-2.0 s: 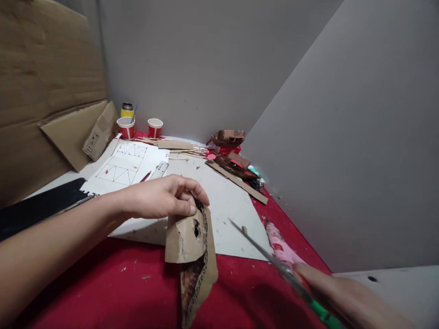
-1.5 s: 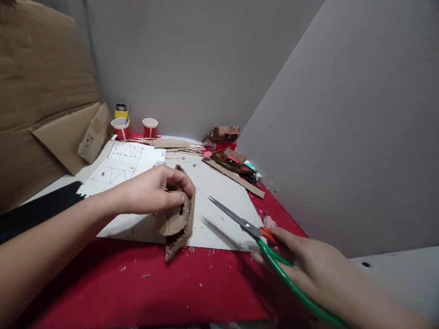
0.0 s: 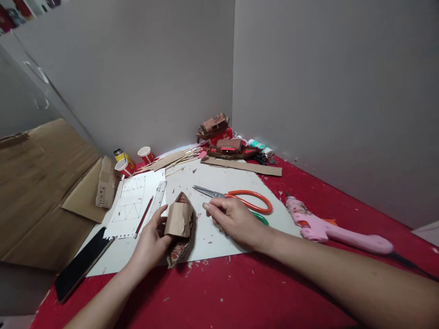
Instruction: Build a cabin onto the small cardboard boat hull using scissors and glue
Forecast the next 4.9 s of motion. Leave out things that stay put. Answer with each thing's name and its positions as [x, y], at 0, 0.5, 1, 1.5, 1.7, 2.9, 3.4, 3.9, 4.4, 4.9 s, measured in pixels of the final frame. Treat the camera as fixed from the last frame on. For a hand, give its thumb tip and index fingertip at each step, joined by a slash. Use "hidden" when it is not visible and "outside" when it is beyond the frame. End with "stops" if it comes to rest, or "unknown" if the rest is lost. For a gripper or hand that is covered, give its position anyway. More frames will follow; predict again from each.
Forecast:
small cardboard boat with unpainted cabin: [180, 227] [191, 228] [195, 220] [199, 218] [196, 216] [192, 231] [198, 235] [204, 235] [207, 237] [211, 234]
left hand: [177, 232]/[170, 206] [188, 227]/[186, 207] [186, 228]/[188, 199] [191, 233]/[194, 202] [193, 226]/[190, 200] [183, 200]/[200, 203] [187, 206]/[201, 199] [191, 208]/[203, 205] [190, 210]/[201, 208] [197, 210]/[206, 203]
right hand: [204, 206]/[211, 220] [206, 202]/[202, 196] [212, 206]/[205, 197] [211, 208]/[208, 204] [209, 209]/[203, 200] [213, 202]/[206, 200] [202, 216]/[203, 227] [206, 221]/[209, 233] [205, 223]/[208, 236] [204, 225]/[209, 239]

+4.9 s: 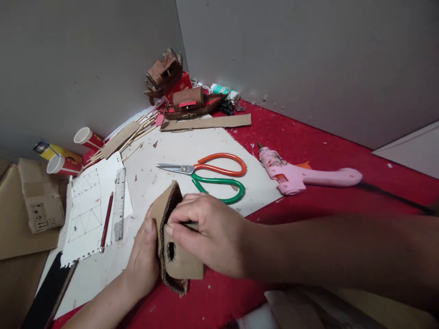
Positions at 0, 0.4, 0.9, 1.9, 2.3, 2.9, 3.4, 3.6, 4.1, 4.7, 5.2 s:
small cardboard boat with unpainted cabin: [176, 245] [177, 248] [176, 250] [174, 250] [158, 237] [163, 231] [166, 250] [169, 258] [175, 280] [172, 205] [168, 207]
left hand: [153, 216]/[168, 192] [156, 217]/[168, 193] [155, 216]/[175, 192] [156, 207]/[181, 198] [143, 200]/[170, 214] [144, 196]/[178, 214] [155, 202]/[181, 224] [158, 205]/[181, 224] [163, 212]/[190, 224] [140, 217]/[142, 207] [155, 229]/[162, 212]
right hand: [169, 227]/[178, 246] [169, 232]/[189, 248] [168, 230]/[187, 251] [161, 225]/[171, 243] [170, 192]/[163, 190] [177, 193]/[178, 193] [176, 209]/[162, 197] [178, 226]/[158, 216] [176, 233]/[154, 238] [181, 204]/[186, 203] [179, 205]/[186, 200]

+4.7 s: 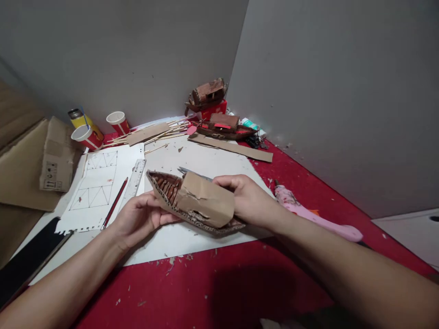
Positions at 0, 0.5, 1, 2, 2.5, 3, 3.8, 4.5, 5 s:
small cardboard boat with unpainted cabin: [198, 203] [195, 203] [197, 194] [175, 220] [179, 219] [183, 219] [197, 224] [205, 209] [164, 190]
left hand: [163, 203]/[168, 195] [184, 218]/[189, 205] [157, 191]/[129, 150] [172, 228]/[163, 213] [170, 235]/[164, 214] [184, 234]/[174, 223] [191, 242]/[193, 218] [159, 222]/[150, 196] [138, 179]/[166, 167]
right hand: [208, 204]/[212, 205] [203, 205]/[208, 203] [212, 194]/[215, 196] unknown

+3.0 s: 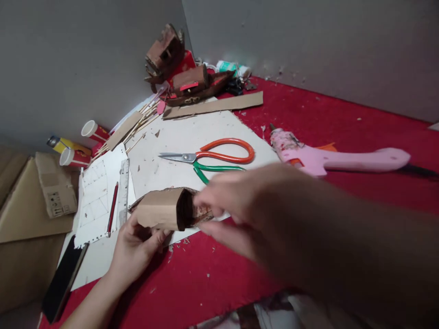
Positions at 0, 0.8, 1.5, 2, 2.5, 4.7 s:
small cardboard boat with unpainted cabin: [167, 210] [183, 211] [174, 198] [107, 201] [121, 173] [157, 141]
left hand: [169, 226]/[160, 217] [180, 230]/[178, 207] [121, 229]/[112, 205] [90, 195]/[120, 170] [103, 161]/[127, 156] [133, 153]/[137, 150]
right hand: [196, 223]/[200, 216] [194, 220]/[191, 221] [185, 213]/[180, 210] [123, 239]/[122, 229] [139, 193]/[153, 170] [158, 115]/[159, 106]

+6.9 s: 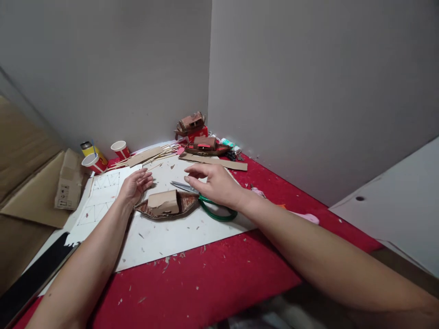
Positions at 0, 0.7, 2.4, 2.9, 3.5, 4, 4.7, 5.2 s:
short wide cardboard strip: [145, 156] [145, 156] [145, 156] [147, 154] [135, 139] [231, 146] [213, 162] [197, 157]
left hand: [144, 168]/[147, 169] [142, 167]/[145, 166] [132, 158]/[128, 157] [135, 156]/[132, 155] [118, 142]/[119, 142] [186, 165]/[174, 164] [146, 193]/[139, 188] [153, 197]/[148, 191]
right hand: [186, 178]/[182, 176] [214, 233]/[210, 223] unknown

